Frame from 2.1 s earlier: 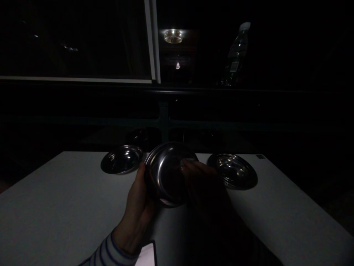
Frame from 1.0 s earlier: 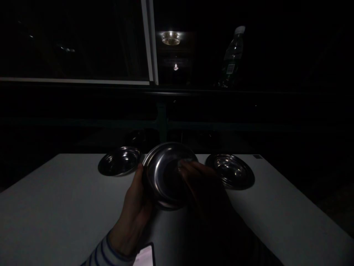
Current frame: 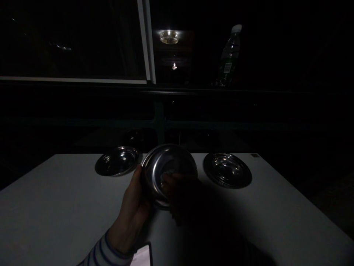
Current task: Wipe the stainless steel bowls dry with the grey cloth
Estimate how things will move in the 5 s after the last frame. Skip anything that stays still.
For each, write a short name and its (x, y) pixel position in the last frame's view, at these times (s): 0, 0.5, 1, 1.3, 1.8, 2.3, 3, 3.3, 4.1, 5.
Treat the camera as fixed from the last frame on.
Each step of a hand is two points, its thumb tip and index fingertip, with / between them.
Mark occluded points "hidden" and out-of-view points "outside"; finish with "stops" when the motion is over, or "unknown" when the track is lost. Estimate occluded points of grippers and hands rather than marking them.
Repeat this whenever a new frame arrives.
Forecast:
stainless steel bowl: (169, 177) (163, 168) (164, 169) (165, 170) (169, 174) (169, 175) (167, 174) (160, 168) hidden (165, 174)
grey cloth: (166, 178) (171, 181) (176, 175) (179, 172) (184, 166) (185, 162) (175, 168) (174, 182) (171, 168) (174, 166)
left hand: (146, 168)/(154, 166) (138, 164)/(146, 159) unknown
right hand: (172, 194)/(162, 184) (176, 194)/(168, 182) (168, 202)/(159, 191) (170, 203)/(161, 189) (186, 183)/(178, 173) (187, 180)/(179, 168) (176, 190)/(168, 173) (177, 190)/(168, 171) (163, 194)/(159, 176) (167, 185)/(163, 170)

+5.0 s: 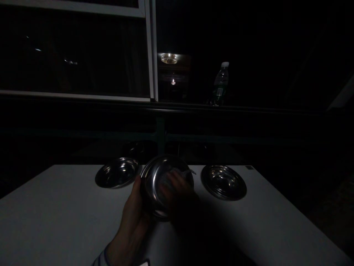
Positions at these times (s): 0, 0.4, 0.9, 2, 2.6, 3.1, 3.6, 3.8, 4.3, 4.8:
stainless steel bowl: (166, 186) (169, 186) (170, 192) (163, 193) (163, 196) (167, 190) (165, 186) (167, 189) (164, 188) (165, 187)
grey cloth: (175, 178) (176, 179) (174, 177) (169, 174) (164, 178) (174, 192) (180, 192) (168, 183) (177, 170) (172, 185)
left hand: (145, 178)/(153, 174) (145, 178)/(155, 175) (150, 178)/(157, 177) (141, 175)/(159, 185) (144, 177)/(157, 182) (154, 181)/(157, 181) (147, 179)/(151, 175) stops
right hand: (169, 196)/(165, 182) (164, 201)/(159, 186) (169, 191)/(163, 177) (161, 187)/(155, 177) (148, 199)/(141, 190) (154, 223)/(145, 215) (163, 219)/(153, 209) (154, 203)/(147, 191) (169, 184)/(164, 171) (163, 193)/(156, 180)

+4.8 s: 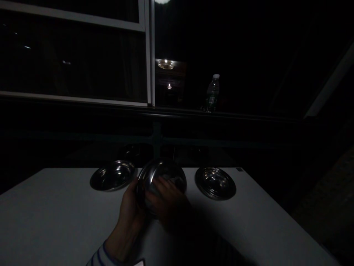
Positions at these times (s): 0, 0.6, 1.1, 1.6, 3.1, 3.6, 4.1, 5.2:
stainless steel bowl: (161, 187) (160, 190) (158, 193) (161, 194) (160, 175) (161, 179) (162, 182) (164, 196)
grey cloth: (168, 185) (162, 184) (168, 178) (173, 177) (175, 195) (176, 193) (176, 171) (169, 179)
left hand: (145, 180)/(150, 177) (143, 179)/(149, 177) (136, 176)/(153, 182) (145, 176)/(152, 179) (143, 175)/(148, 169) unknown
right hand: (160, 193)/(153, 181) (155, 196)/(148, 185) (160, 181)/(155, 171) (167, 174)/(161, 165) (150, 217)/(144, 210) (162, 205)/(155, 191) (169, 188)/(165, 173) (158, 188)/(153, 178)

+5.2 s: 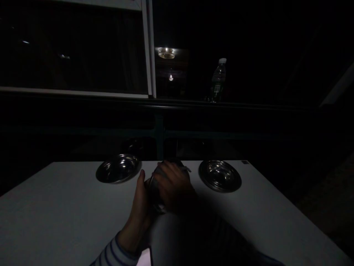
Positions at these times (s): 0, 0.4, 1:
stainless steel bowl: (167, 188) (168, 186) (159, 176)
grey cloth: (171, 171) (175, 171) (182, 183)
left hand: (148, 171)/(162, 175) (147, 171)/(162, 178) (139, 171)/(143, 167)
right hand: (161, 180)/(155, 171) (168, 169)/(163, 160) (172, 200)/(167, 193)

